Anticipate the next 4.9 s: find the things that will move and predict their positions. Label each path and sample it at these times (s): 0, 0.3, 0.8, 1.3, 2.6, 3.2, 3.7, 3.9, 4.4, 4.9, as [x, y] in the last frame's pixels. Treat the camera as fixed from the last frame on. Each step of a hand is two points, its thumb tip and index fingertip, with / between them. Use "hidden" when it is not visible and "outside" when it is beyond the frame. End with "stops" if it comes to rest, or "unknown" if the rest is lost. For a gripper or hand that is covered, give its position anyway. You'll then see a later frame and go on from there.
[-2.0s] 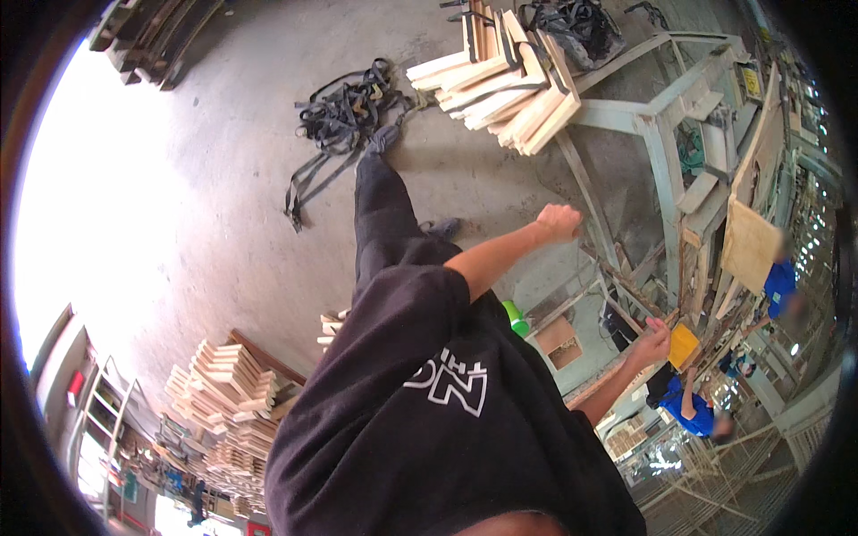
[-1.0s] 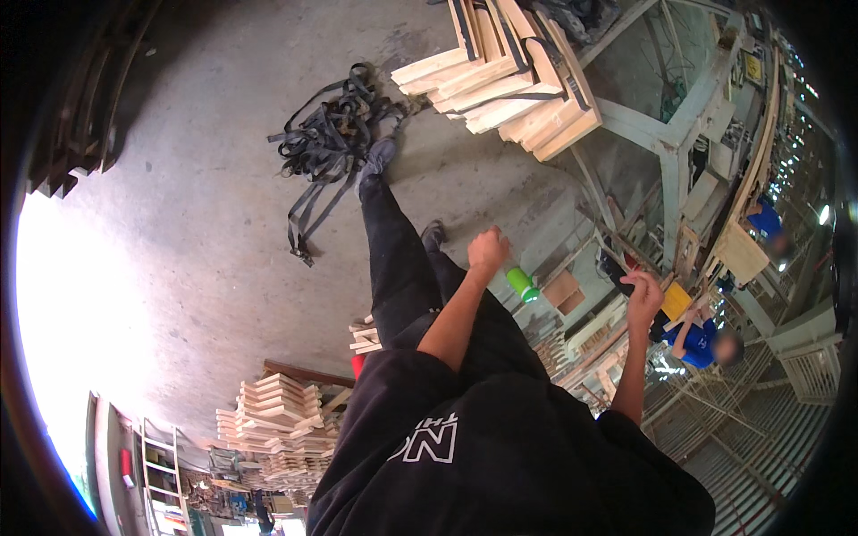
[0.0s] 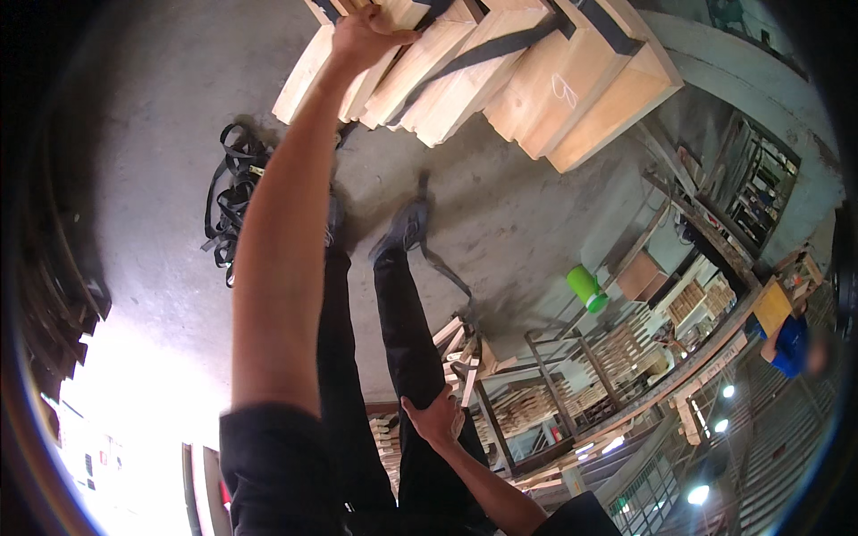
strapped L-shaped wooden frame: [440, 29] [440, 29] [440, 29] [408, 28] [554, 42] [573, 48] [569, 47] [554, 38] [536, 100] [478, 45]
left hand: [413, 39]/[372, 6] [344, 40]/[341, 17] [373, 47]/[378, 20] [429, 48]/[380, 18] [572, 67]/[551, 41] [584, 76]/[550, 38] [584, 81]/[544, 39] [574, 86]/[546, 40] [540, 156]/[496, 90] [484, 71]/[446, 31]
right hand: [405, 399]/[445, 388] [409, 403]/[453, 390] [412, 400]/[454, 388] [414, 398]/[458, 384] [420, 396]/[461, 380] [427, 393]/[466, 378] [427, 392]/[469, 374] [424, 394]/[467, 378] stops

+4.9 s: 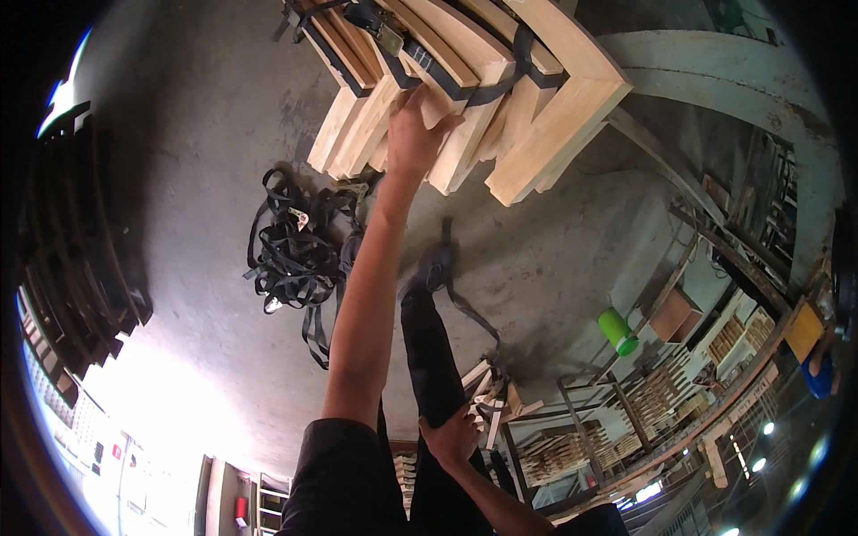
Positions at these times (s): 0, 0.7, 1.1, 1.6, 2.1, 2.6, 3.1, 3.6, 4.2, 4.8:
strapped L-shaped wooden frame: [453, 91] [434, 93] [434, 93] [434, 93] [434, 93] hidden hidden hidden hidden hidden
L-shaped wooden piece: hidden hidden hidden hidden hidden hidden hidden [772, 443] [727, 441] [723, 438]
left hand: [461, 116]/[423, 83] [402, 329]/[402, 309] [407, 430]/[387, 404] [583, 446]/[563, 432] [733, 347]/[735, 332] [784, 310]/[787, 297] [827, 309]/[840, 295] [774, 403]/[782, 397] [741, 392]/[751, 397] [735, 395]/[741, 397]
right hand: [424, 420]/[471, 405] [405, 424]/[448, 417] [458, 436]/[469, 429] [605, 414]/[596, 405] [735, 399]/[731, 393] unknown

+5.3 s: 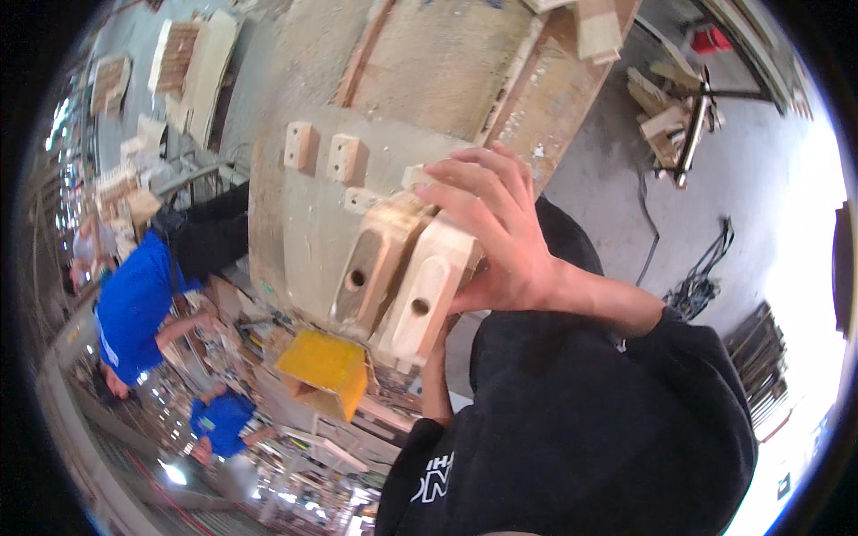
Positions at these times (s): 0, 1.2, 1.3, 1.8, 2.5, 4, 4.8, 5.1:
L-shaped wooden piece: [440, 268] [435, 290] [455, 266] [457, 304] [336, 439] outside stops
left hand: [446, 290]/[406, 280] [431, 345]/[397, 359] [456, 333]/[418, 335] [434, 373]/[406, 380] [239, 316]/[202, 338] [377, 357]/[365, 362] [419, 454]/[416, 464] [411, 453]/[416, 466]
right hand: [432, 301]/[430, 184] [609, 192]/[526, 133] [631, 149]/[551, 154] [631, 360]/[567, 280] [637, 315]/[535, 441] outside [343, 457]/[331, 454] [350, 453]/[335, 453]

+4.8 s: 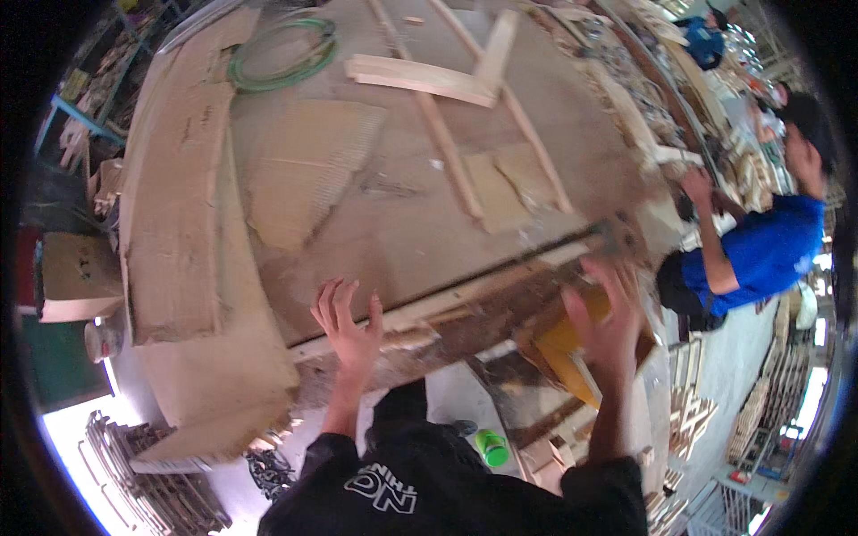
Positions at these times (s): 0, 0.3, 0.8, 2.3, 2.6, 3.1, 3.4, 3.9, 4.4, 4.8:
L-shaped wooden piece: [476, 88] [479, 79] [699, 151] [595, 519] [597, 512] [592, 506] [582, 505] [582, 527] [587, 529] [571, 525]
left hand: [373, 299]/[357, 285] [373, 267]/[334, 249] [466, 271]/[419, 221] [558, 489]/[588, 476] [556, 484]/[585, 472] [551, 482]/[584, 471] [552, 485]/[587, 479] [531, 443]/[537, 420] [547, 477]/[562, 467] [542, 491]/[568, 485]
right hand: [567, 293]/[587, 267] [425, 88]/[446, 58] [739, 124]/[690, 77] outside outside [597, 525]/outside [588, 517]/outside outside [599, 533]/outside outside

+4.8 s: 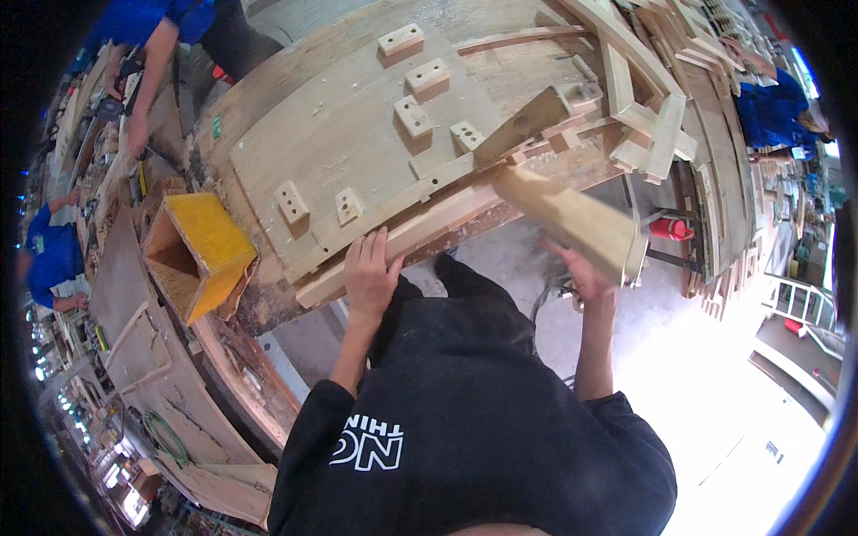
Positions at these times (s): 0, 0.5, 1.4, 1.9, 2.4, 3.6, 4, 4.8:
L-shaped wooden piece: [509, 185] [471, 214] [606, 100] [623, 78] [633, 100] [642, 96] stops
left hand: [401, 259]/[384, 227] [360, 309]/[341, 274] [382, 245]/[361, 210] [368, 238]/[352, 206] [371, 247]/[353, 213] [328, 208]/[298, 195] [321, 208]/[300, 198] [315, 207]/[302, 203]
right hand: [638, 229]/[585, 203] [558, 318]/[528, 275] [694, 198]/[683, 157] [671, 156]/[664, 117] [686, 144]/[707, 108] [554, 56]/[553, 81] [535, 53]/[547, 86] [536, 46]/[549, 79]

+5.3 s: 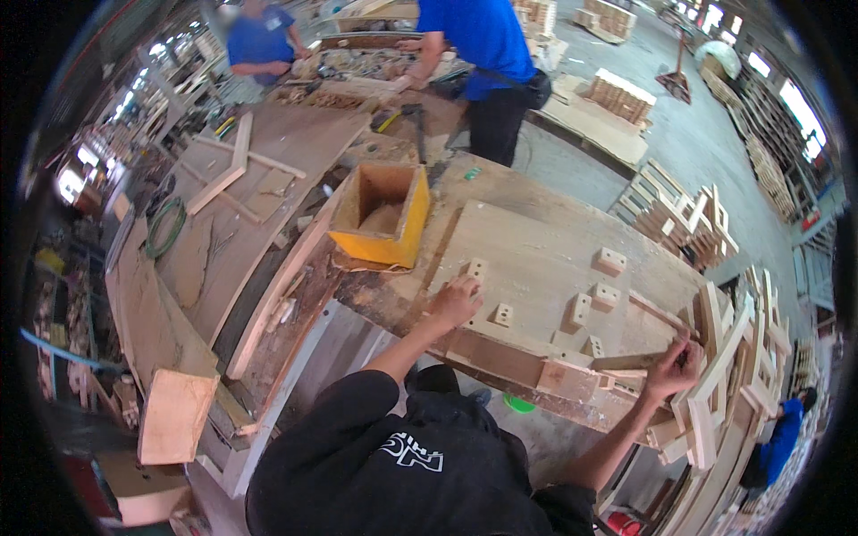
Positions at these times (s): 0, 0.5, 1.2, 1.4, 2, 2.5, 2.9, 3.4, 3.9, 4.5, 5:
L-shaped wooden piece: [236, 169] [236, 169] [244, 163] [231, 178] [197, 111] [564, 321] [596, 369] [547, 325] [573, 318] [570, 338] [596, 381]
left hand: [484, 298]/[478, 286] [330, 305]/[325, 302] [238, 301]/[224, 299] [236, 305]/[222, 303] [191, 208]/[148, 193] [458, 368]/[449, 334] [492, 357]/[506, 328] [493, 353]/[514, 322] [479, 351]/[495, 322] [495, 357]/[516, 334] [424, 332]/[407, 300]
right hand: [686, 332]/[676, 347] [605, 265]/[608, 263] [224, 196]/[227, 176] [209, 207]/[210, 185] [134, 43]/[145, 57] [597, 350]/[635, 308] [629, 415]/[674, 407] [623, 443]/[643, 451] [614, 384]/[665, 402] [603, 364]/[648, 395] [642, 395]/[676, 399]

